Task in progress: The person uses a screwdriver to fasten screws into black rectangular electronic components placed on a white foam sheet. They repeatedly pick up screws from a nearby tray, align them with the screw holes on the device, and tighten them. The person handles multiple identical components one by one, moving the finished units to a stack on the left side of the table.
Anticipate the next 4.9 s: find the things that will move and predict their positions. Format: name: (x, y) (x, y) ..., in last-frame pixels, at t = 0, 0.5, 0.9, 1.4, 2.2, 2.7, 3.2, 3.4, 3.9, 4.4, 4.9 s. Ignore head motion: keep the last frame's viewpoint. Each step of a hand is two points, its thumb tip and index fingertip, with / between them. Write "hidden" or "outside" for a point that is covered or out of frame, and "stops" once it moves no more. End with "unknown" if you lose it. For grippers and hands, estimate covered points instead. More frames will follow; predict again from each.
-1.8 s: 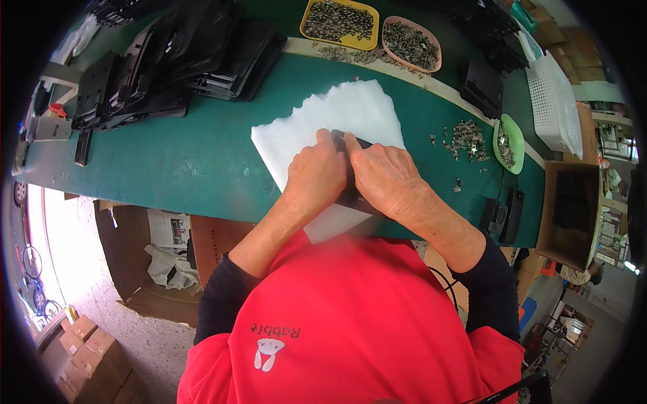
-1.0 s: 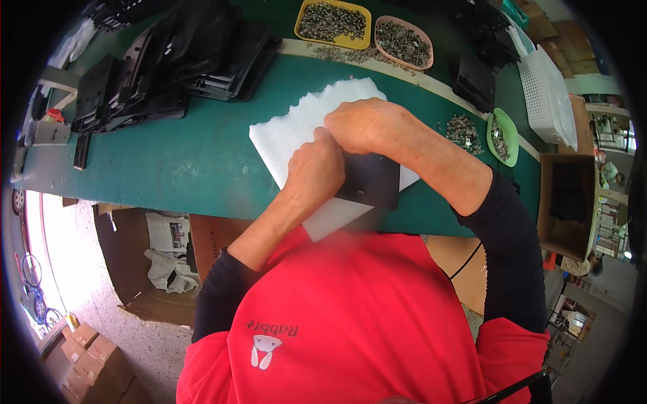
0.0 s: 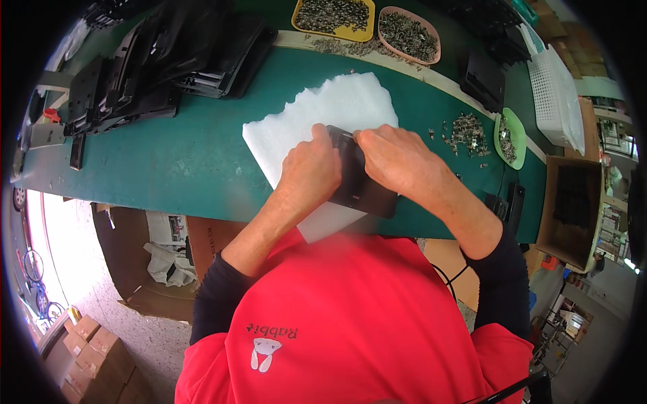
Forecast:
black rectangular plastic panel: (356, 175) (358, 170) (349, 176) (350, 174) (356, 154) (347, 170) (341, 189) (342, 191) (349, 194) (350, 195) (346, 197)
yellow-handled screwdriver: (354, 136) (368, 142) (392, 85) (352, 56) (389, 85) (388, 113) (385, 148) (388, 160) (403, 152) (409, 172) (394, 177)
small metal clip: hidden hidden hidden hidden (358, 78) (364, 117) (371, 142) (374, 152) (383, 153) (386, 170) (384, 165)
left hand: (335, 152)/(320, 148) (330, 146)/(316, 138) (358, 150)/(360, 129) (355, 143)/(349, 130) (354, 117)/(352, 115) (362, 124)/(359, 124) (366, 146)/(366, 144) (365, 156)/(368, 152) (362, 156)/(369, 156) (355, 160)/(372, 155) (354, 160)/(367, 156)
right hand: (372, 148)/(367, 144) (373, 144)/(370, 142) (377, 88)/(382, 87) (342, 59)/(343, 51) (372, 69)/(370, 73) (374, 118)/(370, 111) (379, 146)/(369, 136) (382, 156)/(378, 148) (388, 156)/(388, 146) (396, 174)/(396, 166) (392, 176)/(390, 174)

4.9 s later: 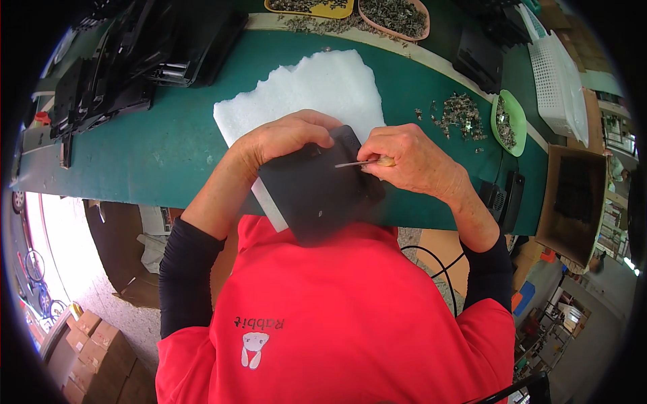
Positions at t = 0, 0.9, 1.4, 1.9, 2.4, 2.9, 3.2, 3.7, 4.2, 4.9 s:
black rectangular plastic panel: (321, 185) (322, 183) (321, 181) (315, 169) stops
yellow-handled screwdriver: (374, 162) (376, 140) (342, 144) (385, 126) (387, 123) (390, 120) (378, 122) (363, 152) (345, 168) (377, 129)
small metal clip: (362, 149) (358, 141) (356, 136) (355, 131) (351, 125) (358, 130) hidden hidden hidden hidden
left hand: (328, 144)/(346, 139) (330, 141)/(346, 136) (332, 144)/(349, 138) (343, 104)/(340, 96) (343, 131)/(342, 128) (342, 136)/(345, 129) (330, 136)/(332, 123) (326, 136)/(325, 125) (319, 132)/(326, 122) (316, 130)/(323, 110)
right hand: (371, 161)/(370, 159) (366, 144)/(362, 135) (347, 142)/(344, 138) (363, 136)/(366, 131) (357, 130)/(354, 123) (364, 125)/(363, 129) (362, 135)/(365, 132) (369, 146)/(366, 143) (363, 152)/(362, 153) (356, 147)/(362, 142)

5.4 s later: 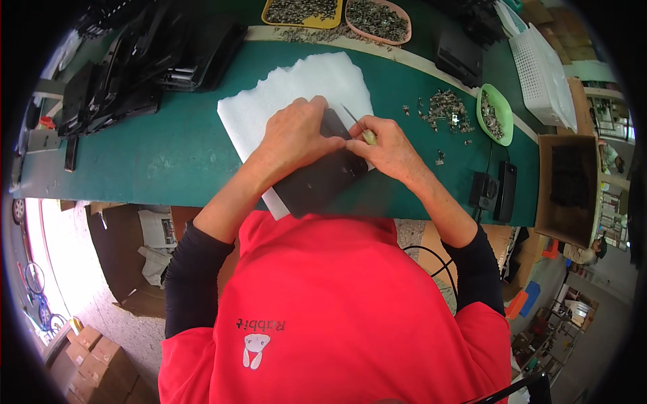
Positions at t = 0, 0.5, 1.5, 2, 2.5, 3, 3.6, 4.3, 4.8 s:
black rectangular plastic panel: (316, 167) (308, 179) (302, 178) (309, 163) stops
yellow-handled screwdriver: (363, 129) (346, 152) (359, 136) (366, 128) (344, 130) (344, 127) (357, 124) (349, 132) (346, 135)
small metal spring clip: hidden hidden hidden hidden hidden hidden (298, 18) (301, 113) (303, 123)
left hand: (335, 141)/(319, 113) (311, 136)/(291, 130) (310, 141)/(296, 135) (326, 132)/(319, 111) (290, 32)/(293, 30) (289, 32)/(296, 32) (294, 17)/(298, 19) (295, 112)/(296, 111) (296, 128)/(300, 122)
right hand: (356, 142)/(356, 129) (371, 169)/(352, 147) (350, 174)/(351, 172) (367, 136)/(359, 129) (351, 135)/(346, 133) (350, 131)/(350, 136) (350, 126)/(351, 129) (340, 141)/(348, 136) (336, 149)/(341, 134)

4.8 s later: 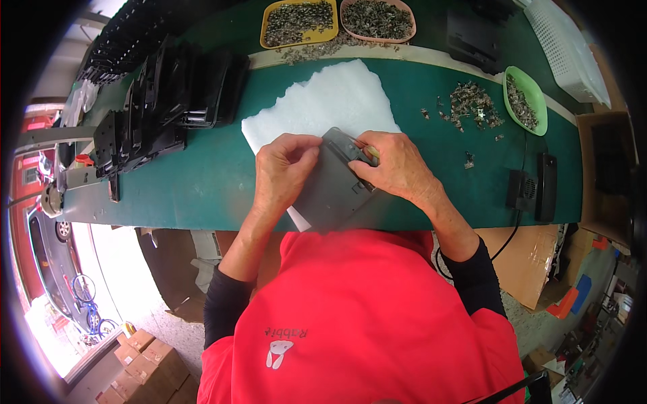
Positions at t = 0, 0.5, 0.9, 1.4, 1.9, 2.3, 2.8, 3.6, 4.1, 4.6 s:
yellow-handled screwdriver: (367, 148) (359, 149) (357, 150) (362, 150) (364, 144) (364, 154) (365, 156) (346, 151) stops
left hand: (313, 150)/(317, 142) (319, 144)/(317, 138) (323, 143)/(324, 138) (325, 138)/(327, 135) (322, 138)/(321, 134) (326, 141)/(325, 139) (322, 151)/(328, 139) (332, 161)/(320, 133) (338, 159)/(326, 134) (339, 154)/(328, 133)
right hand: (358, 164)/(362, 148) (354, 165)/(359, 149) (352, 165)/(357, 150) (354, 166)/(360, 146) (366, 154)/(365, 144) (373, 163)/(375, 164) (373, 164)/(375, 165) (371, 168)/(354, 147) (366, 170)/(356, 147) (371, 165)/(355, 141)

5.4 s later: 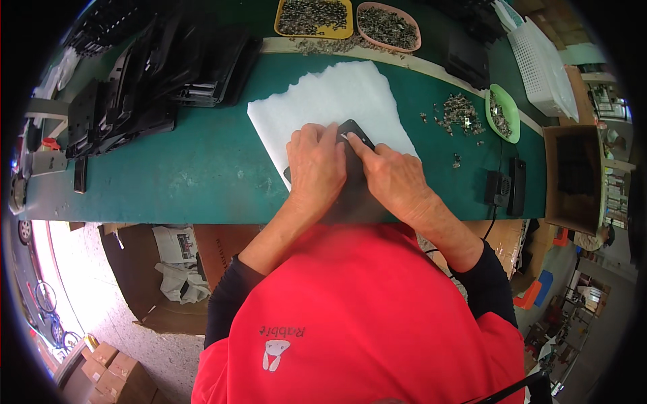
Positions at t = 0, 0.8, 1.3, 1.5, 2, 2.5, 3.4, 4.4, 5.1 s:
black rectangular plastic panel: (341, 174) (341, 175) (339, 171) (339, 170) (317, 128) stops
yellow-handled screwdriver: (349, 140) (357, 135) (363, 131) (366, 130) (380, 139) (360, 153) (367, 135) (393, 140) (402, 92)
left hand: (338, 146)/(334, 125) (339, 149)/(336, 127) (340, 140)/(336, 129) (338, 136)/(331, 129) (335, 169)/(344, 157) (341, 166)/(342, 141) (350, 163)/(344, 130) (345, 177)/(351, 154) (356, 171)/(355, 147)
right hand: (372, 164)/(358, 137) (372, 162)/(356, 134) (360, 142)/(360, 142) (385, 135)/(370, 126) (385, 147)/(381, 148) (364, 157)/(372, 159) (372, 143)/(380, 148) (374, 139)/(376, 127) (381, 92)/(377, 95)

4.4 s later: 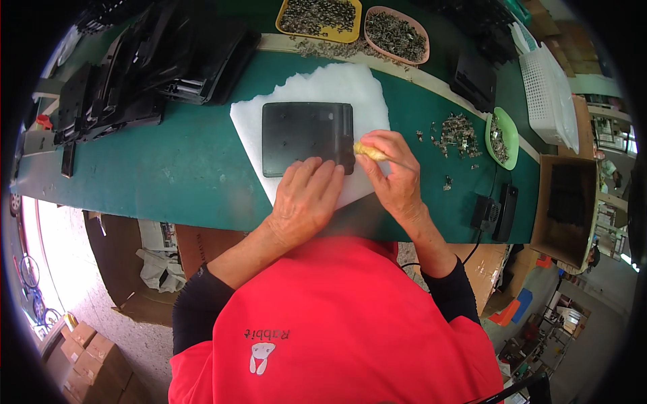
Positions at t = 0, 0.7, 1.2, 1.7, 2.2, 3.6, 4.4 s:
black rectangular plastic panel: (307, 138) (307, 140) (304, 141) (307, 138) (303, 137) (480, 83) (467, 70)
yellow-handled screwdriver: (384, 158) (400, 107) (355, 109) (368, 143) (334, 111) (503, 66) (486, 60)
left hand: (329, 190)/(338, 168) (341, 185)/(343, 161) (336, 179)/(340, 158) (336, 179)/(343, 156) (333, 174)/(341, 156) (204, 122)/(200, 100) (111, 91)/(107, 78)
right hand: (364, 155)/(368, 143) (378, 104)/(373, 107) (339, 106)/(341, 97) (350, 137)/(349, 121) (326, 112)/(336, 111) (505, 75)/(498, 74) (485, 56)/(487, 57)

